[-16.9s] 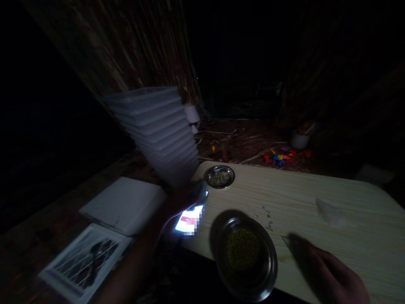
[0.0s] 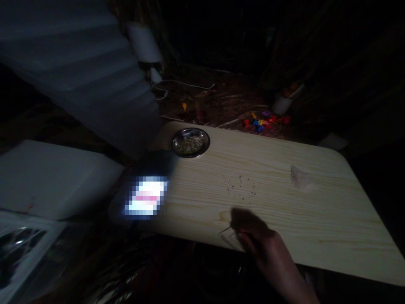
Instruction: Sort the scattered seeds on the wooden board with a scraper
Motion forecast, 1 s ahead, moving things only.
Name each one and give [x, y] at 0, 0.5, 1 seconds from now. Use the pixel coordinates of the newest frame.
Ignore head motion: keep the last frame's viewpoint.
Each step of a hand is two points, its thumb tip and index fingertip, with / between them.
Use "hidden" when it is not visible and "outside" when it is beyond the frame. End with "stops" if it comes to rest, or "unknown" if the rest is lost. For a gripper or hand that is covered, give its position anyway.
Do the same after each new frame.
thin stick scraper: [226, 230] [242, 208] [249, 197]
right hand: [243, 237]/[235, 235] [262, 217]/[255, 210] [264, 206]/[259, 200]

